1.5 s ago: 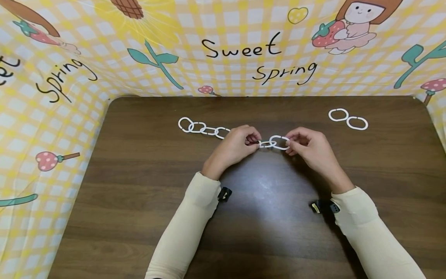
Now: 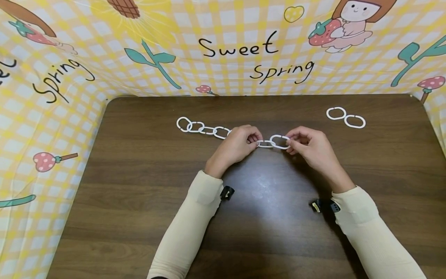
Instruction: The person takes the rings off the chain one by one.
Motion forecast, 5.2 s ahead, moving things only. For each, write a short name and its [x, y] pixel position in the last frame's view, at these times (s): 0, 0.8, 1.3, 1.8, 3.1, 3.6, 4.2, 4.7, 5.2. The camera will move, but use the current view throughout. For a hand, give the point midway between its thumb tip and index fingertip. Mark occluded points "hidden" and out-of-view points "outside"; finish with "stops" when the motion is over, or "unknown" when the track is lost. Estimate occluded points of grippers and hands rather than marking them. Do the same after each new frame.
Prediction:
white plastic ring: [280, 142] [280, 145] [280, 145] [280, 145] [277, 148] [275, 150] stops

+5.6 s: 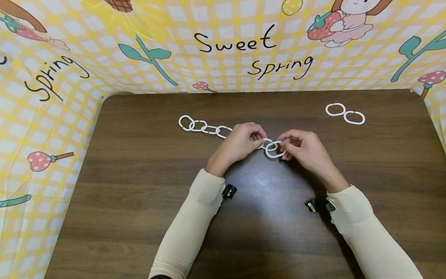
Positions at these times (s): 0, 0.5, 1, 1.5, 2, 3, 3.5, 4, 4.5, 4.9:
white plastic ring: [275, 150] [281, 148] [292, 143] [313, 138] [336, 133] [353, 133] stops
right hand: [271, 144] [276, 142] [288, 138] [309, 133] [334, 130] [351, 128] [353, 128] [354, 128] [351, 125] [324, 126]

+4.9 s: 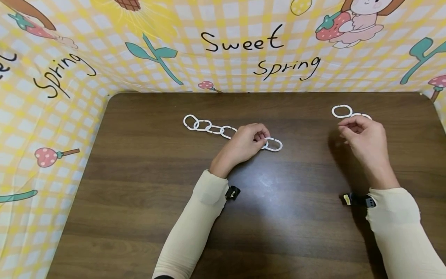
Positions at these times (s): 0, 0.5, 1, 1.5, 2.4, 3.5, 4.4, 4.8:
white plastic ring chain: [228, 133] [228, 133] [227, 133] [227, 132] [224, 131] [219, 130] stops
left hand: [259, 140] [261, 139] [257, 138] [258, 138] [254, 137] [244, 144] stops
right hand: [330, 127] [301, 134] [277, 140] [271, 142] stops

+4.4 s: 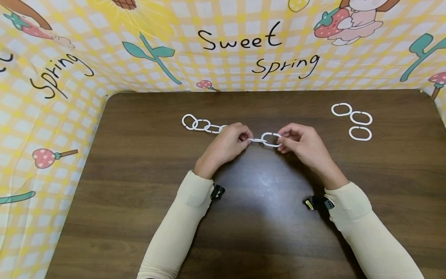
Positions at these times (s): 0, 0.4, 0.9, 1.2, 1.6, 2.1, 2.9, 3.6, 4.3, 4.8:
white plastic ring: [272, 139] [272, 141] [272, 143] [271, 144] [269, 146] [266, 148] [266, 147] [265, 151] [281, 146] [316, 138]
right hand: [270, 139] [270, 139] [269, 140] [267, 140] [265, 142] [261, 142] [260, 142] [261, 143] [277, 141] [313, 133]

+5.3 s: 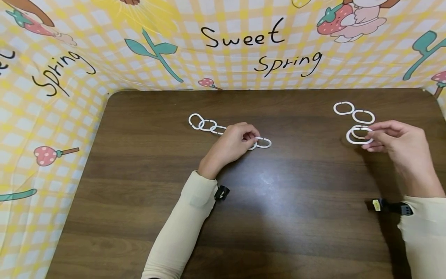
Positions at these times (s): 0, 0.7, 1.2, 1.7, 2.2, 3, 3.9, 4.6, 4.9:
white plastic ring: [360, 136] [386, 141] stops
right hand: [358, 129] [385, 136] unknown

